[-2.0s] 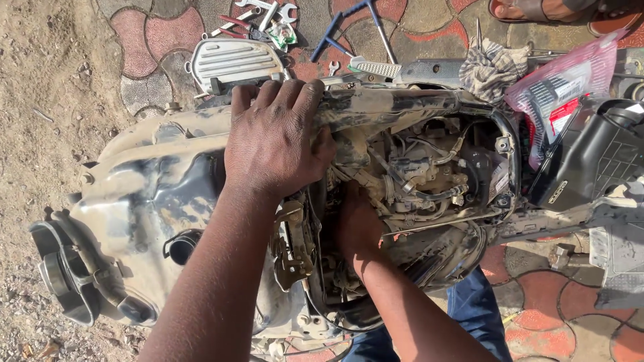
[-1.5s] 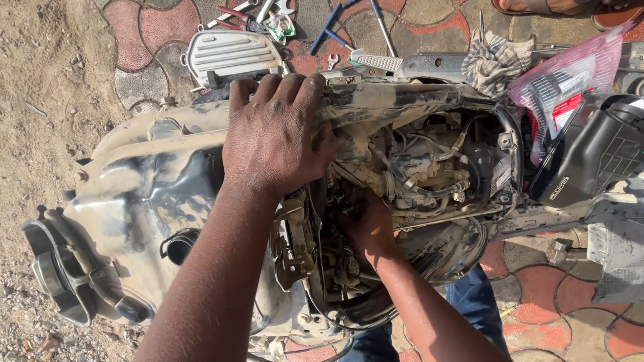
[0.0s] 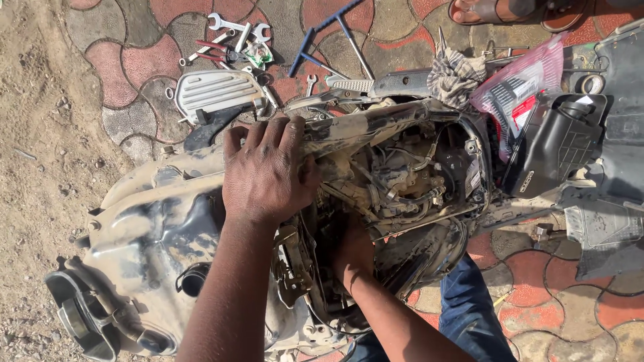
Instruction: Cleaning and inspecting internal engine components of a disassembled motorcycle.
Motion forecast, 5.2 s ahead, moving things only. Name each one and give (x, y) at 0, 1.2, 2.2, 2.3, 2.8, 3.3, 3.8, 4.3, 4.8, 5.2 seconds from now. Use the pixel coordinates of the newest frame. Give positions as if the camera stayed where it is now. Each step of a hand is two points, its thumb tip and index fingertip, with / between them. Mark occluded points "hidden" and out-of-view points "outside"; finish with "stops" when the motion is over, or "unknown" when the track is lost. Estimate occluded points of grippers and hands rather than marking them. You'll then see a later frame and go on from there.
left hand: (310, 163)/(295, 116) (315, 166)/(302, 116) (316, 164)/(302, 114) (317, 164)/(303, 112) (318, 160)/(307, 113) (321, 161)/(310, 115) (322, 160)/(316, 119) (321, 158)/(314, 124) (320, 159)/(311, 115) (316, 162)/(306, 110)
right hand: (331, 232)/(341, 207) (332, 239)/(353, 224) (328, 230)/(348, 208) (328, 228)/(345, 209) (326, 229)/(351, 213) (327, 228)/(355, 207) (331, 226)/(363, 211) (330, 228)/(351, 221) (337, 239)/(338, 233) (339, 236)/(334, 232)

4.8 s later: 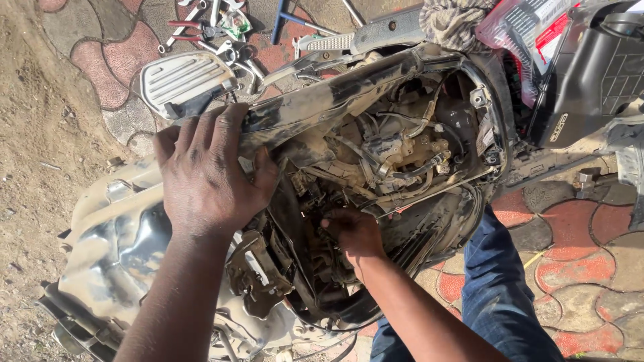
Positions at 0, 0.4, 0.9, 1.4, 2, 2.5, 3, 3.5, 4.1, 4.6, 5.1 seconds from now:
left hand: (263, 156)/(238, 104) (256, 161)/(228, 100) (251, 163)/(223, 107) (253, 164)/(223, 106) (253, 165)/(223, 110) (253, 164)/(224, 103) (251, 156)/(218, 94) (250, 153)/(218, 96) (254, 143)/(217, 81) (250, 151)/(214, 87) (252, 168)/(218, 111)
right hand: (325, 225)/(327, 219) (326, 223)/(320, 219) (305, 225)/(308, 223) (310, 221)/(327, 211) (329, 229)/(340, 213) (541, 269)/(556, 253) unknown

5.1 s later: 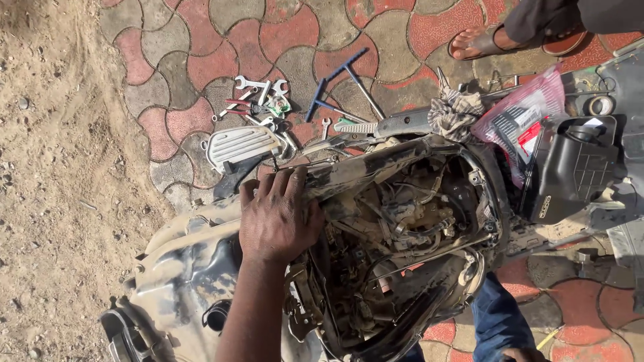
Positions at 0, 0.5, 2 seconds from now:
left hand: (316, 206)/(299, 165) (315, 208)/(299, 166) (305, 212)/(289, 173)

